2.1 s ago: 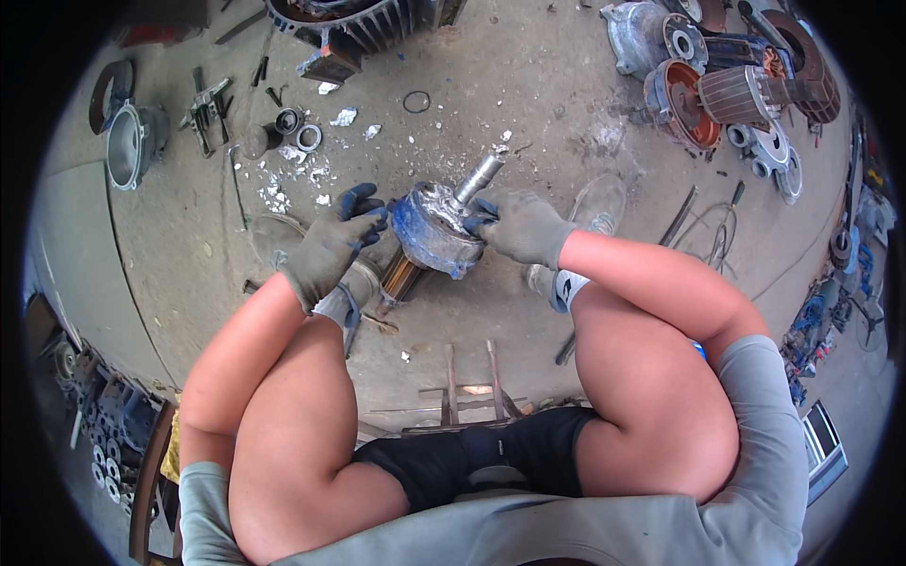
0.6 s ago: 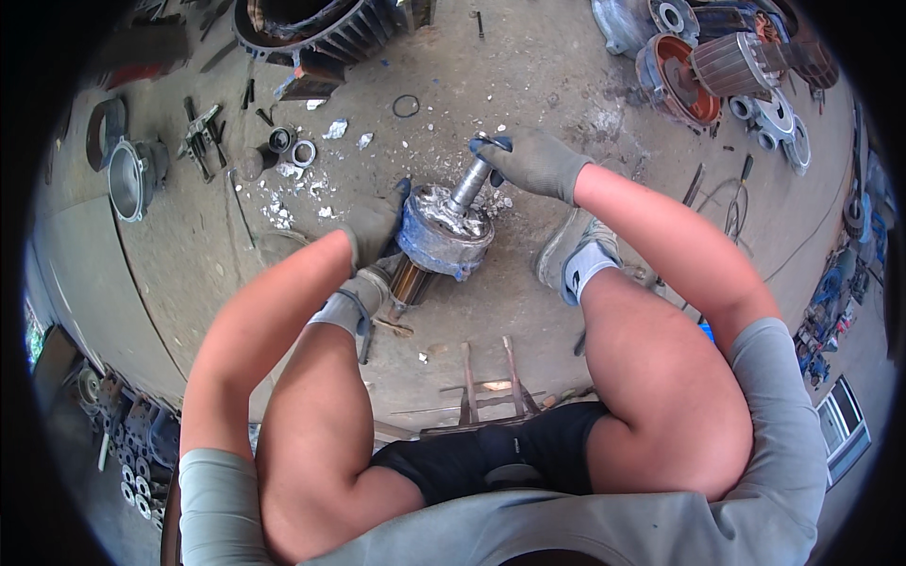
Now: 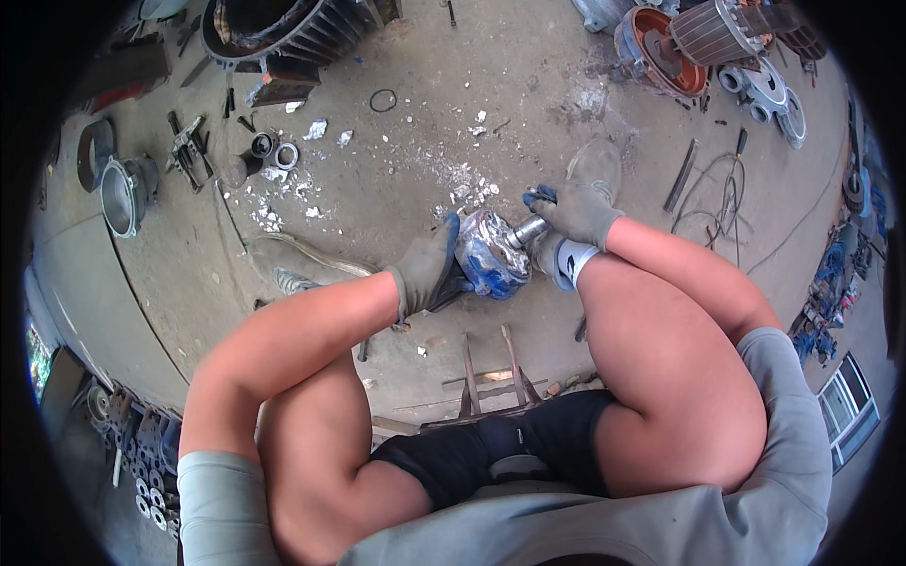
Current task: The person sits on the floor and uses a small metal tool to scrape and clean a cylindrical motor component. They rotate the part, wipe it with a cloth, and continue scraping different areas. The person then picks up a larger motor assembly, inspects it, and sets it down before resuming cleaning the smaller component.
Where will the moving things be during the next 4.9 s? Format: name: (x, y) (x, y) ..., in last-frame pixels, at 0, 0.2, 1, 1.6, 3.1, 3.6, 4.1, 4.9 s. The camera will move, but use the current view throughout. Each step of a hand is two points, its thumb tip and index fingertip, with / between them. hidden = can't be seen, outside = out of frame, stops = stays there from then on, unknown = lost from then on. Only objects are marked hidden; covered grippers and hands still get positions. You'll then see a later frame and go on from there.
motor rotor with steel shaft and blue-silver end cover: (491, 255) (480, 247) (454, 240) (426, 229) (433, 228) (433, 229) stops
small thin metal tool: hidden hidden (477, 148) (442, 128) (474, 207) (481, 219) hidden hidden
left hand: (450, 215)/(481, 237) (443, 218)/(458, 232) (383, 216)/(400, 250) (376, 209)/(418, 216) (413, 282)/(415, 255) (411, 276)/(398, 200) (409, 237)/(424, 203) (405, 234)/(419, 199)
right hand: (528, 200)/(538, 200) (510, 189)/(523, 189) (460, 178)/(477, 159) (431, 150)/(435, 139) (493, 215)/(490, 219) (500, 229)/(480, 211) (504, 251)/(480, 210) (492, 236)/(467, 206)

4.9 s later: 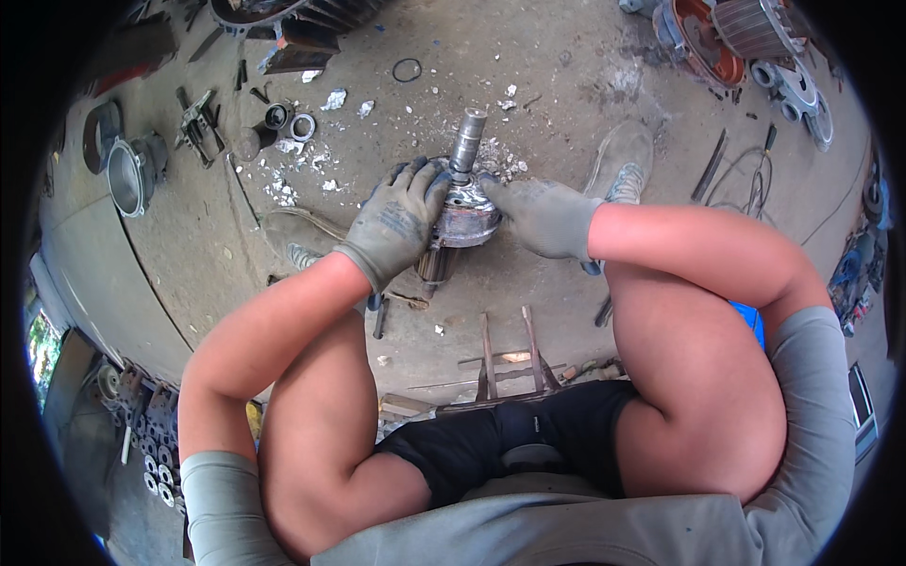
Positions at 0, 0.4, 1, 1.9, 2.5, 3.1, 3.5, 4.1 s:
motor rotor with steel shaft and blue-silver end cover: (463, 211) (472, 195) (473, 203) (466, 207) (476, 210) (470, 211) stops
small thin metal tool: hidden hidden hidden hidden (495, 177) (508, 200) hidden hidden
left hand: (428, 210)/(443, 173) (439, 217)/(444, 195) (436, 216)/(450, 176) (426, 211)/(447, 175) (440, 210)/(454, 179) (429, 209)/(447, 176) stops
right hand: (520, 215)/(494, 182) (530, 207)/(500, 184) (520, 149)/(508, 141) (510, 167)/(500, 162) (522, 189)/(524, 189) (515, 203)/(524, 213) (526, 239)/(531, 234) (519, 230)/(525, 222)

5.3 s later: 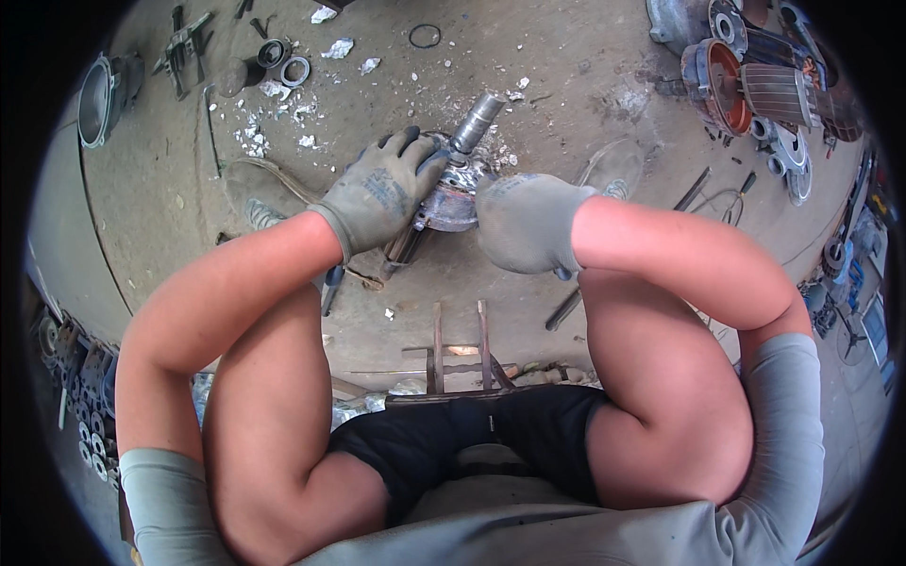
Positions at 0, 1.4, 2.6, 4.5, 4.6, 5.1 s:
small thin metal tool: hidden (499, 158) hidden (493, 180) (493, 178) (512, 197)
left hand: (411, 184)/(438, 152) (422, 183)/(441, 155) (408, 186)/(436, 153) (409, 173)/(412, 210) (412, 170)/(422, 205) (418, 167)/(438, 172)
right hand: (508, 236)/(505, 223) (528, 151)/(514, 142) (507, 150)/(481, 147) (500, 180)/(515, 195) (502, 174)/(514, 185) (504, 181)/(499, 198)

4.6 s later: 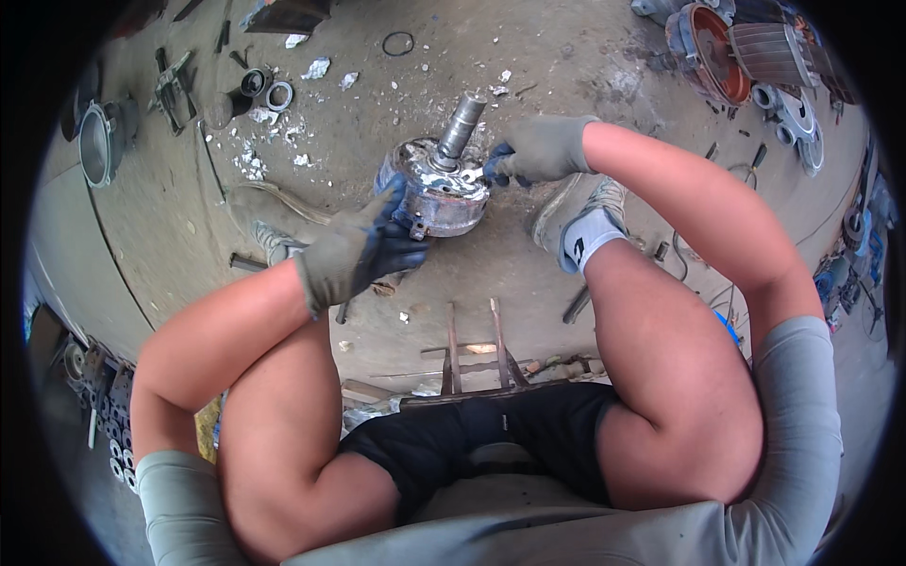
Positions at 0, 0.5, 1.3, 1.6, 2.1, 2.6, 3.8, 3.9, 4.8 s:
small thin metal tool: (486, 177) (505, 194) (508, 201) (509, 203) (502, 198) hidden hidden hidden (525, 198)
left hand: (400, 179)/(417, 211) (408, 174)/(430, 176) (411, 172)/(432, 173) (410, 174)/(433, 176) (412, 179)/(429, 185) (413, 180)/(429, 184) (426, 182)/(437, 192) (425, 180)/(439, 186) (461, 191)/(457, 175)
right hand: (494, 172)/(508, 182) (496, 178)/(492, 197) (491, 157)/(486, 157) (491, 188)/(489, 208) (482, 192)/(486, 214) (503, 153)/(492, 147) (476, 183)/(477, 164) (476, 182)/(475, 162) (502, 185)/(501, 204)

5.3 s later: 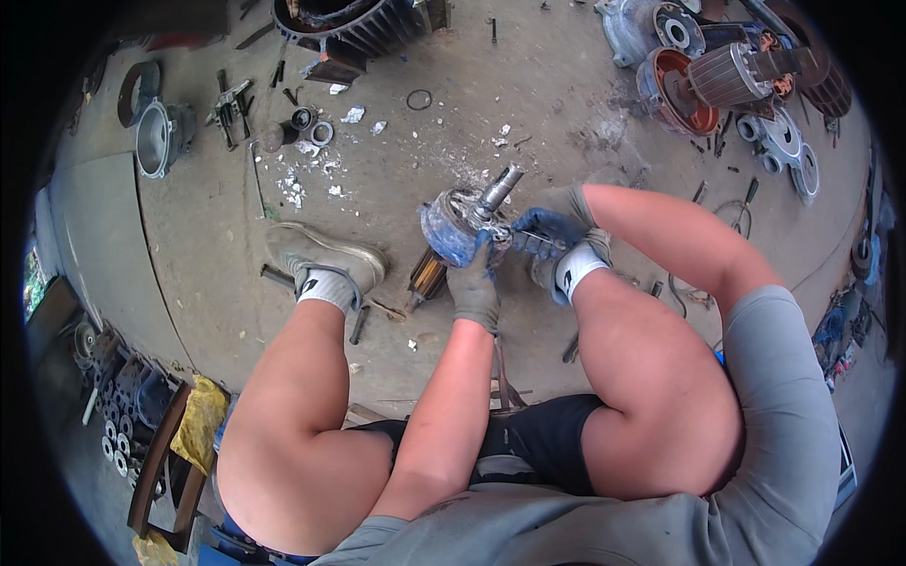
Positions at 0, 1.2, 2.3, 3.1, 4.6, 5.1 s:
right hand: (515, 232)/(517, 249) (500, 228)/(511, 220) (495, 223)/(509, 219) (497, 226)/(503, 217) (505, 223)/(515, 216) (510, 228)/(516, 219)

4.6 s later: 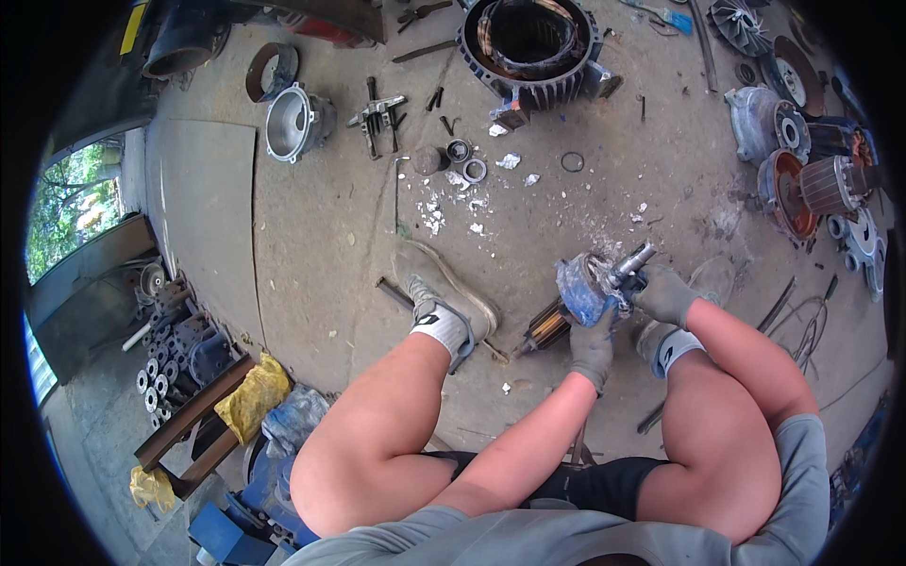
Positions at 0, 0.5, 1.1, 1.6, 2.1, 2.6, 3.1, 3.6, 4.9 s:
left hand: (608, 305)/(596, 295) (611, 306)/(598, 293) (601, 303)/(589, 291) (597, 301)/(588, 287) (599, 300)/(588, 284) (586, 296)/(588, 285) (590, 298)/(587, 288) (601, 300)/(597, 292) (600, 300)/(592, 289)

